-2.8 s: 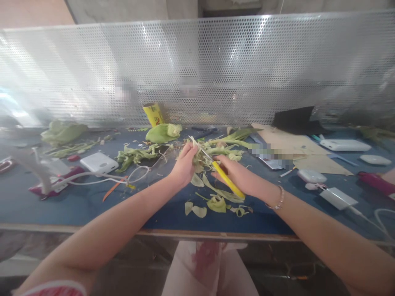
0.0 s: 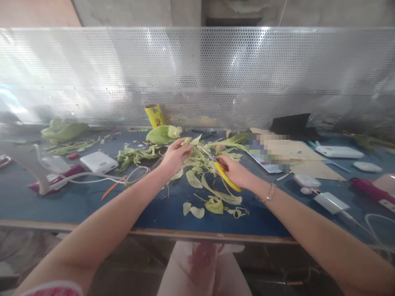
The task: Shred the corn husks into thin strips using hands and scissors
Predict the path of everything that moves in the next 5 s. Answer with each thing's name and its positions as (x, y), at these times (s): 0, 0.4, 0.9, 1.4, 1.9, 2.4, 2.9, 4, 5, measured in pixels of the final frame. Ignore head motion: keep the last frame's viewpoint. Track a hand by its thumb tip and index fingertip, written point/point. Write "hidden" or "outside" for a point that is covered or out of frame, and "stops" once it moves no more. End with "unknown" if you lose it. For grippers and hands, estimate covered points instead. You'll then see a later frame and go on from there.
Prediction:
scissors with yellow and red handles: (218, 167) (230, 151) (226, 156) (225, 157) (223, 158) (226, 160) (221, 167) hidden (226, 158)
small pale corn husk piece: (193, 143) (203, 152) (204, 156) (207, 159) (206, 157) (202, 150) (190, 146) (193, 150) (194, 150)
left hand: (193, 147)/(189, 142) (203, 157)/(195, 151) (211, 162)/(209, 158) (214, 161)/(209, 162) (210, 162)/(209, 166) (204, 156)/(201, 158) (198, 150)/(194, 147) (207, 165)/(205, 158) (205, 158)/(195, 156)
right hand: (216, 171)/(215, 161) (216, 161)/(225, 147) (211, 168)/(218, 150) (213, 166)/(217, 148) (211, 170)/(216, 150) (218, 166)/(220, 153) (219, 165)/(219, 180) unknown

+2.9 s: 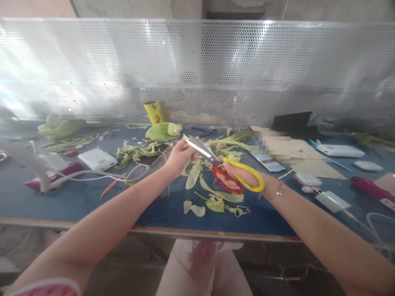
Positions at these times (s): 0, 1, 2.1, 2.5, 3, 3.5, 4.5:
scissors with yellow and red handles: (222, 165) hidden (228, 156) (227, 168) (229, 176) stops
small pale corn husk piece: (190, 143) (193, 148) (195, 148) (196, 148) (211, 157) stops
left hand: (199, 148)/(194, 145) (208, 163)/(205, 156) (206, 156)/(195, 154) (205, 157)/(197, 153) (215, 171)/(210, 163) (214, 156)/(210, 161) (218, 168)/(212, 160)

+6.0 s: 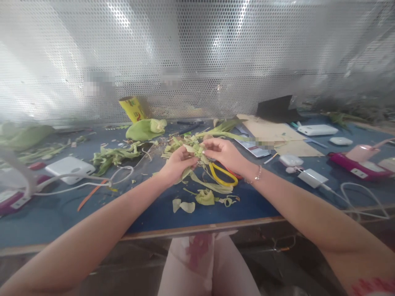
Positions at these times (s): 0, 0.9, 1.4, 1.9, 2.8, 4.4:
left hand: (201, 159)/(196, 153) (193, 150)/(190, 156) (193, 158)/(192, 155) (198, 154)/(193, 154) (190, 148)/(187, 155) (195, 149)/(189, 152)
right hand: (203, 153)/(200, 147) (202, 151)/(201, 152) (204, 148)/(202, 149) (197, 159)/(200, 149) (203, 149)/(206, 149) (194, 160)/(198, 151)

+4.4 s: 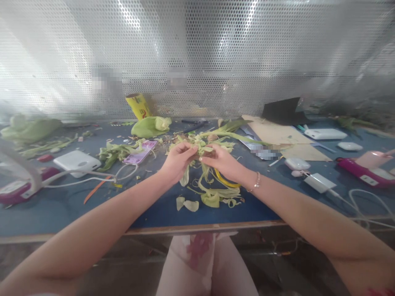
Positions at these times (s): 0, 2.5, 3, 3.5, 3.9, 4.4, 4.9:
right hand: (199, 159)/(202, 150) (216, 147)/(218, 141) (216, 148)/(219, 142) (217, 143)/(221, 130) (202, 161)/(202, 145) (201, 172)/(198, 172) (203, 171)/(199, 174)

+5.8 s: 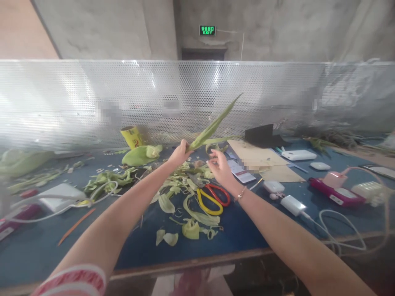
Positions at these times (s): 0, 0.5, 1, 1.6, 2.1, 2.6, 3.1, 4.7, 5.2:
long green corn husk leaf: (210, 130) (213, 171) (187, 202) (181, 193) (181, 187) (178, 184) (179, 175) (206, 158) (206, 158)
large pale green corn husk bundle: (141, 155) (141, 155) (141, 155) (141, 155) (141, 155) (141, 155) (141, 155) (156, 126) (153, 158)
left hand: (192, 151)/(189, 147) (182, 180)/(179, 172) (179, 177)/(181, 174) (182, 182)/(181, 175) (182, 178)/(181, 175) (178, 177)/(172, 173) (180, 178)/(177, 175) (141, 137)/(139, 140) (132, 150)/(137, 144)
right hand: (208, 163)/(211, 151) (192, 183)/(191, 173) (190, 197)/(186, 203) (195, 187)/(192, 189) (197, 184)/(195, 190) (198, 181)/(191, 182) (193, 173)/(194, 179) (199, 169)/(193, 169) (191, 156)/(191, 158)

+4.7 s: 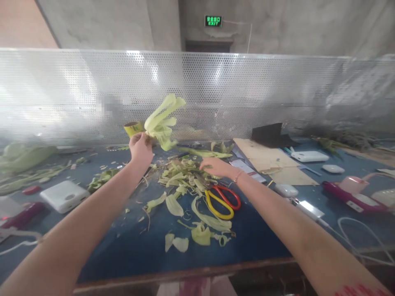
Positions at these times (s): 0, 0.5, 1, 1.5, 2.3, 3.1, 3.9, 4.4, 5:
large pale green corn husk bundle: (162, 122) (158, 157) (170, 169) (175, 171) (172, 165) (178, 169) (177, 181) (179, 190) (180, 187)
left hand: (146, 134)/(144, 136) (139, 148)/(144, 141) (157, 161)/(165, 156) (166, 167)/(171, 161) (158, 159)/(155, 168) (162, 160)/(158, 167) (164, 160)/(161, 163) (172, 165)/(169, 171) (173, 170)/(173, 174)
right hand: (206, 168)/(201, 168) (199, 154)/(198, 157) (200, 154)/(194, 154) (184, 183)/(187, 160) (191, 186)/(192, 176) (200, 173)/(199, 175) (215, 159)/(209, 160) (201, 171)/(190, 165) (188, 185)/(182, 179)

